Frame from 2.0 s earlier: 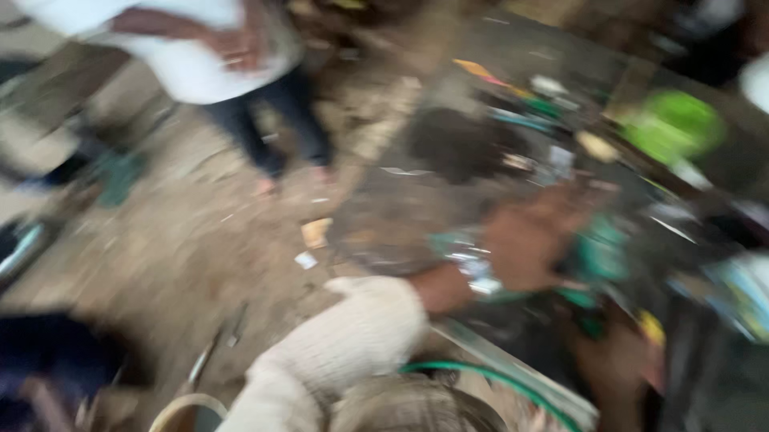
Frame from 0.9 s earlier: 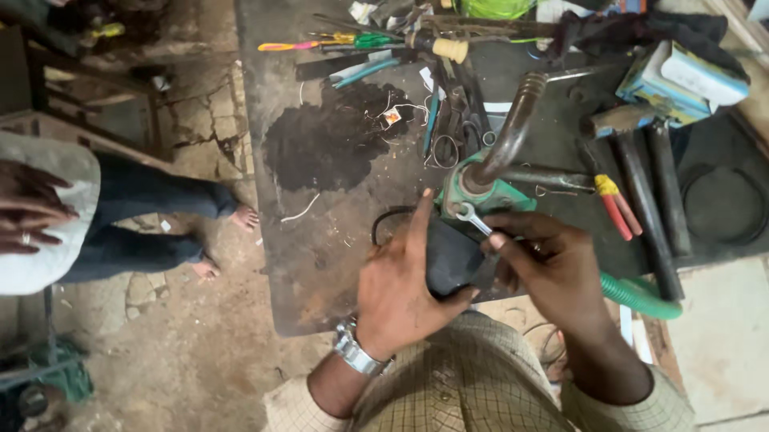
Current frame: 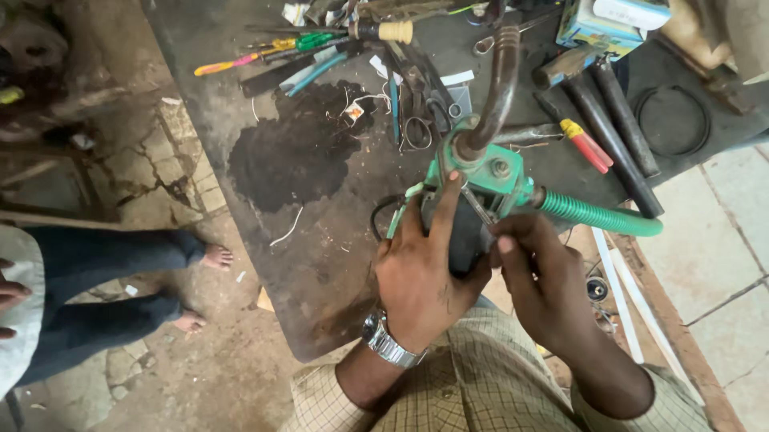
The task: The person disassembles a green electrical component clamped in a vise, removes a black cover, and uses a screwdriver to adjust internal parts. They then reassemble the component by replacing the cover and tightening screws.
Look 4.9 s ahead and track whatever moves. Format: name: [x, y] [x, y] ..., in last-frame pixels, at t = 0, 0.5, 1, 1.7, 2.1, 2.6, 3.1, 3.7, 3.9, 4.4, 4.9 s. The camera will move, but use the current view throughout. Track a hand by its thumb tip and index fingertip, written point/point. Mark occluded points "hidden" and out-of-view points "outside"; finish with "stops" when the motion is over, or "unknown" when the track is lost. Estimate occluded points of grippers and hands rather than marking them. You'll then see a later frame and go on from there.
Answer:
small silver spanner: [477, 206] [473, 211] [467, 238] [485, 203] [482, 190] [481, 195] [468, 222] [473, 189] [479, 184] [446, 224] [469, 202]
left hand: [490, 259]/[450, 170] [489, 262]/[449, 171] [475, 264]/[437, 176] [493, 265]/[420, 171] [495, 265]/[433, 167] [490, 261]/[458, 174] [485, 269]/[457, 174] [484, 261]/[422, 169] [487, 261]/[423, 169] [476, 254]/[448, 171] [491, 253]/[430, 170]
right hand: [504, 237]/[500, 223] [512, 266]/[508, 280] [477, 263]/[461, 240] [514, 225]/[475, 188] [518, 199]/[497, 196] [512, 200]/[529, 236] [484, 247]/[495, 281] [515, 199]/[507, 213] [515, 194]/[515, 215] [470, 237]/[480, 265] [497, 221]/[496, 251]

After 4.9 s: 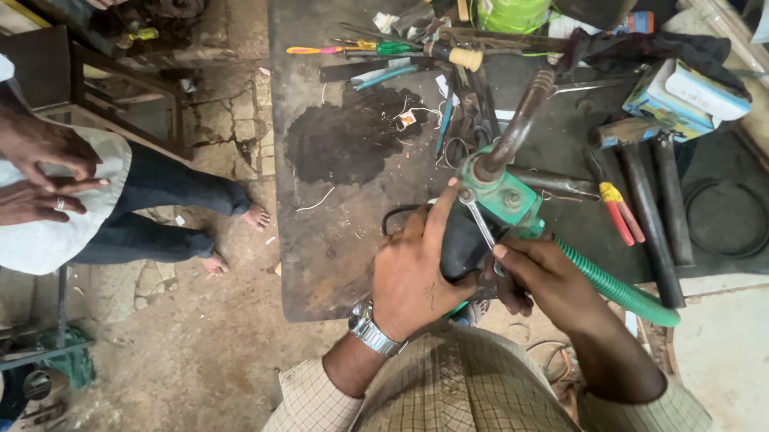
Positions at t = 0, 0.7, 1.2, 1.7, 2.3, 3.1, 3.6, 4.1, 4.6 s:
small silver spanner: [482, 226] [481, 231] [513, 218] [501, 225] [494, 229] [490, 211] [493, 211] [491, 217] [491, 221]
black plastic cover: [463, 246] [458, 248] [460, 240] [468, 259] [464, 246] [467, 241] [468, 239] [475, 237] [475, 235]
left hand: [483, 273]/[449, 177] [483, 290]/[464, 189] [487, 278]/[467, 195] [481, 271]/[467, 195] [474, 280]/[443, 178] [476, 271]/[468, 180] [482, 273]/[471, 178] [482, 266]/[479, 176] [485, 266]/[480, 176]
right hand: [502, 250]/[493, 279] [490, 262]/[499, 293] [523, 260]/[519, 239] [516, 271]/[506, 246] [526, 248]/[524, 269] [514, 223]/[525, 252] [524, 225]/[530, 259] [512, 240]/[515, 274] [518, 243]/[519, 274]

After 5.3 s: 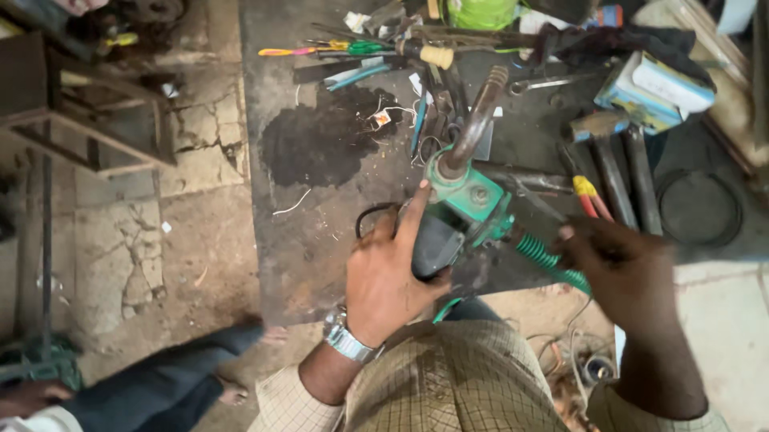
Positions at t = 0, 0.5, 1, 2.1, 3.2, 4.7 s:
green water pump with pipe and hose: [469, 204] [472, 201] [475, 204] [468, 202] [470, 202] [492, 242]
small silver spanner: [541, 204] [494, 113] [453, 106] [453, 105] hidden hidden
black plastic cover: [436, 244] [424, 237] [420, 234] [423, 230] [420, 227] [420, 250]
left hand: [444, 278]/[420, 182] [452, 253]/[426, 180] [457, 256]/[418, 180] [450, 255]/[415, 181] [463, 251]/[407, 189] [559, 139]/[542, 108]
right hand: [568, 236]/[566, 230] [512, 78]/[502, 87] [444, 75]/[442, 83] [438, 80]/[432, 81] [484, 90]/[483, 79] [537, 115]/[524, 110]

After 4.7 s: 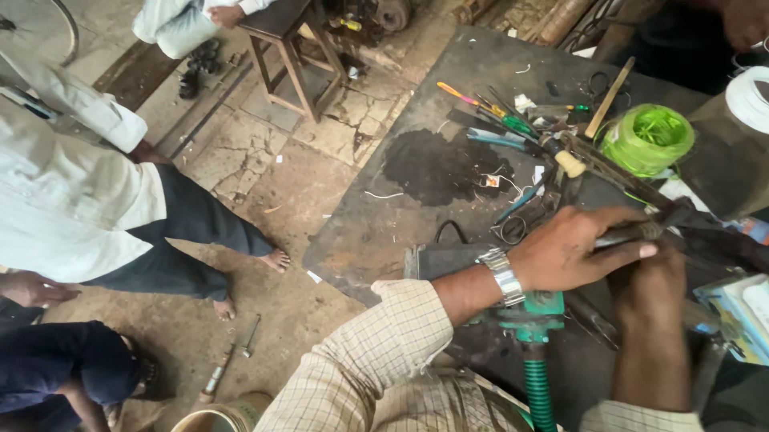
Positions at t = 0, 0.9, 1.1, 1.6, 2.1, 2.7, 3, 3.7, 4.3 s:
green water pump with pipe and hose: [526, 306] [544, 285] [556, 289] [563, 283] [564, 281] [554, 284] [555, 281] [559, 285] [545, 284]
small silver spanner: hidden hidden hidden [621, 243] [613, 242] [604, 240] [599, 245] [606, 246] [595, 239]
left hand: [646, 254]/[647, 222] [642, 237]/[658, 224] [651, 235]/[668, 222] [650, 215]/[668, 213] [648, 228]/[666, 213] [636, 229]/[655, 209] [641, 228]/[660, 208] [643, 206]/[661, 208] [633, 234]/[652, 206]
right hand: [640, 234]/[630, 223] [623, 226]/[630, 221] [625, 227]/[628, 217] [657, 222]/[654, 244] [611, 215]/[615, 208] [629, 225]/[629, 237] [636, 231]/[630, 239] [635, 235]/[626, 255] [620, 224]/[617, 247]

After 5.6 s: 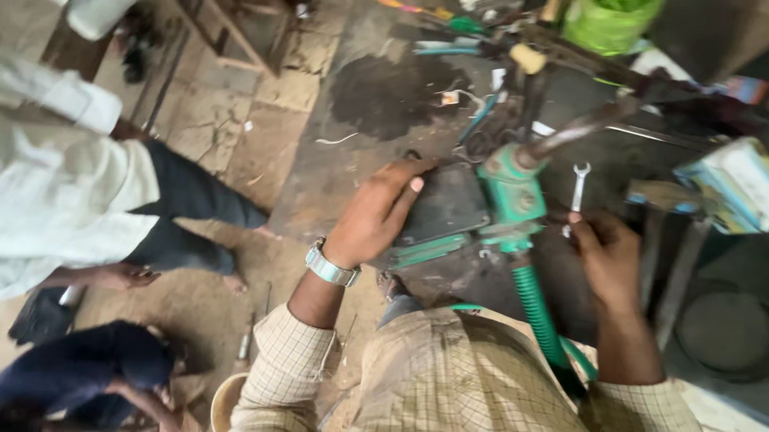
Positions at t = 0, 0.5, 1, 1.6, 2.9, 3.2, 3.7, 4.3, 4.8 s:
green water pump with pipe and hose: [505, 204] [465, 200] [479, 178] [400, 126] [345, 148] [346, 155] [408, 131] [403, 129] [385, 143]
small silver spanner: [578, 194] [564, 191] [556, 204] [547, 219] stops
yellow-handled screwdriver: hidden hidden hidden hidden outside [404, 139] [423, 156] [390, 161] [381, 168]
black plastic cover: [442, 204] [433, 210] [436, 210] [431, 218] [421, 211] [418, 211] [408, 217] [409, 219] [395, 215]
left hand: [417, 188]/[430, 163] [426, 261]/[390, 174] [428, 256]/[395, 180] [427, 261]/[395, 183] [422, 269]/[383, 170] [420, 253]/[382, 168] [420, 257]/[392, 176] [425, 256]/[392, 176] [423, 249]/[388, 175]
right hand: [574, 219]/[570, 221] [567, 215]/[575, 211] [568, 212]/[578, 211] [672, 92]/[674, 87] outside [403, 139]/[426, 83] [415, 166]/[432, 116] [391, 174]/[377, 133] [407, 147]/[394, 170]

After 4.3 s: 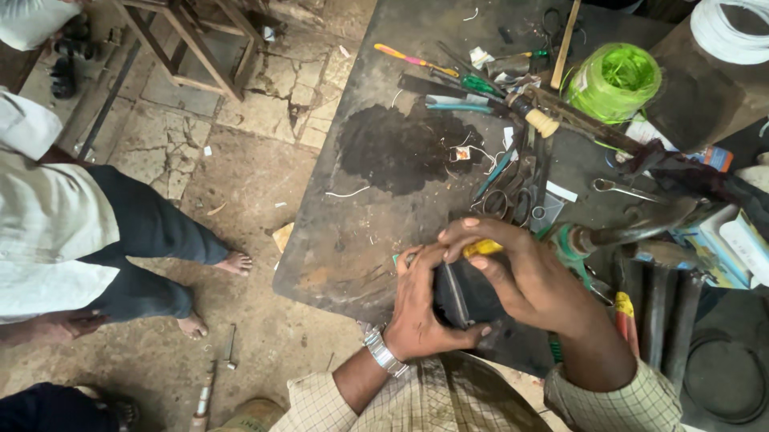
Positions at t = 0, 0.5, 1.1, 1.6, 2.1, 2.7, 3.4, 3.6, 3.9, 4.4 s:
green water pump with pipe and hose: [562, 258] [560, 280] [511, 303] [521, 322] [468, 337] stops
yellow-handled screwdriver: [478, 250] [475, 260] [476, 247] [485, 245] [477, 240] [482, 244] [487, 247] [491, 248] [538, 239] [554, 274]
black plastic cover: [471, 294] [460, 292] [482, 286] [493, 280] [492, 284] [492, 284] [492, 284] [492, 284] [492, 284] [508, 273]
left hand: [483, 330]/[452, 249] [484, 323]/[452, 250] [487, 325]/[455, 247] [491, 322]/[460, 245] [454, 266]/[454, 251] [451, 262]/[456, 248] [452, 261]/[462, 248] [447, 261]/[464, 249] [446, 262]/[461, 252] [405, 252]/[408, 244]
right hand: [473, 259]/[470, 223] [513, 245]/[485, 260] [489, 244]/[491, 223] [505, 249]/[505, 220] [497, 248]/[495, 224] [500, 249]/[494, 221] [505, 260]/[505, 232] [507, 251]/[512, 227] [563, 251]/[565, 224] [511, 324]/[493, 234]

